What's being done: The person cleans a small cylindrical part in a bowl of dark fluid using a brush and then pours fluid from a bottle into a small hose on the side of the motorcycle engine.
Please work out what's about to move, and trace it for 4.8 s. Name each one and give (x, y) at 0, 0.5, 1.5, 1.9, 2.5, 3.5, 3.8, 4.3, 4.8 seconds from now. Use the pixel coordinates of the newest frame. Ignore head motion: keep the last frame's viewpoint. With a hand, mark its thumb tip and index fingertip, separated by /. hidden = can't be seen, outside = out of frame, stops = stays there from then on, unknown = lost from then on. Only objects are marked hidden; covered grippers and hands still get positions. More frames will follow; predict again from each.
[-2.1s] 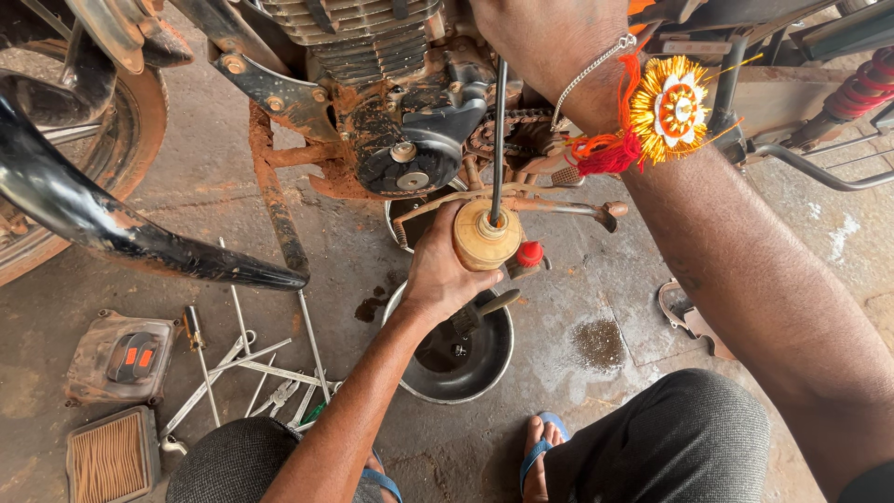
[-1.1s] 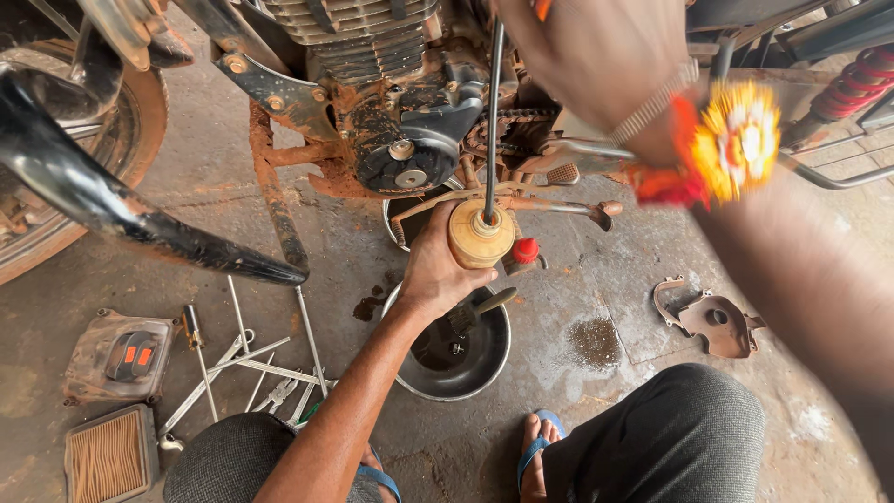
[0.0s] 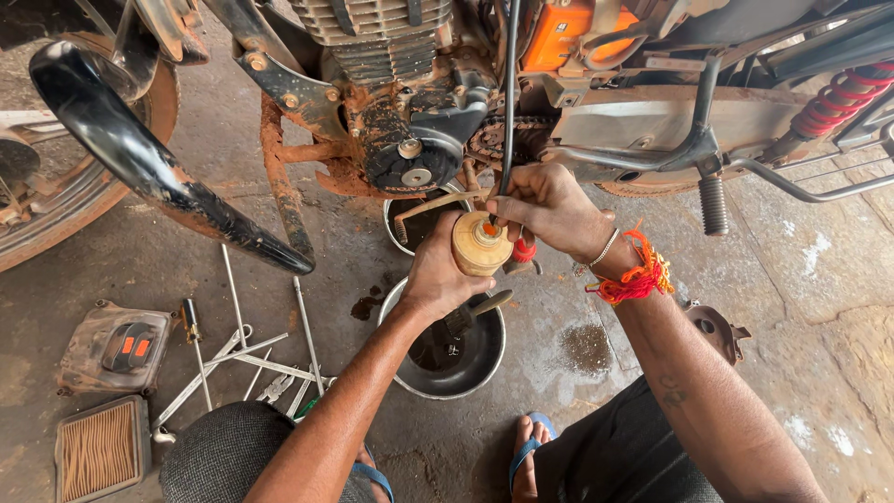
yellowish plastic squeeze bottle: (481, 245) (481, 247) (478, 246) (478, 260) (478, 279) (484, 291) (476, 292) (478, 294) (471, 284)
red nozzle cap: (524, 251) (524, 251) (524, 251) (524, 251) (535, 255) (504, 276) (495, 282) (495, 289) (481, 266)
black rubber hose: (508, 119) (500, 92) (509, 161) stops
left hand: (496, 282)/(475, 219) (496, 283)/(478, 227) (492, 279)/(473, 219) (489, 295)/(468, 236) (483, 315)/(468, 253) (487, 325)/(475, 259) (482, 326)/(478, 265) (483, 325)/(476, 265) (483, 318)/(462, 256)
right hand: (491, 205)/(497, 213) (502, 147)/(513, 130) (552, 196)/(547, 177) (548, 245)/(559, 221) (528, 272)/(525, 247) (491, 287)/(504, 273) (490, 296)/(494, 269) (490, 299)/(489, 269) (492, 288)/(504, 264)

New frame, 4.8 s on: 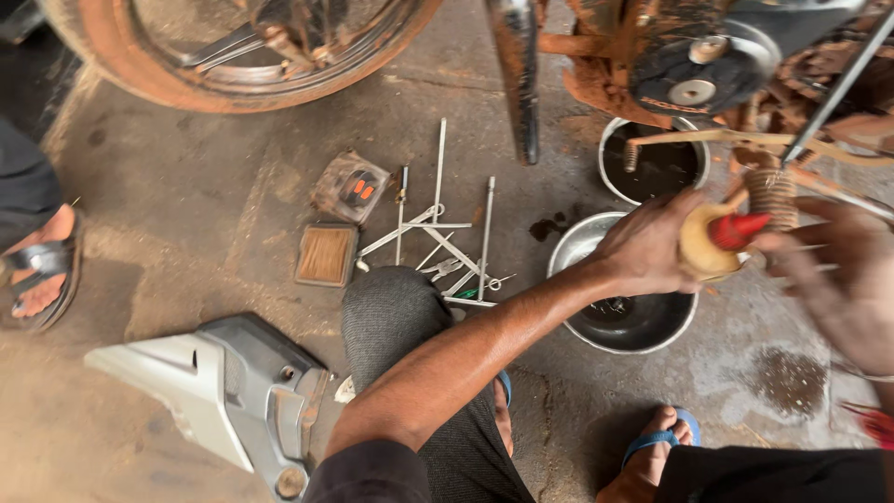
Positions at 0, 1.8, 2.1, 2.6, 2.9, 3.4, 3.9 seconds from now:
yellowish plastic squeeze bottle: (710, 245) hidden hidden (351, 241) stops
red nozzle cap: (736, 229) hidden hidden hidden hidden (305, 239) hidden
wooden-handled cleaning brush: (726, 272) (726, 272) (748, 259) (833, 263) (861, 244) (861, 229) (831, 161)
left hand: (702, 290)/(710, 213) (343, 283)/(317, 284) (444, 209)/(434, 182) (578, 312)/(586, 292) (660, 302)/(665, 294) (629, 189)/(621, 186) (590, 212)/(565, 197)
right hand: (734, 261)/(765, 243) (787, 288)/(834, 286) (755, 269)/(781, 264) (733, 268)/(732, 272) (801, 270)/(793, 274) (801, 267)/(790, 269) (826, 232)/(807, 230)

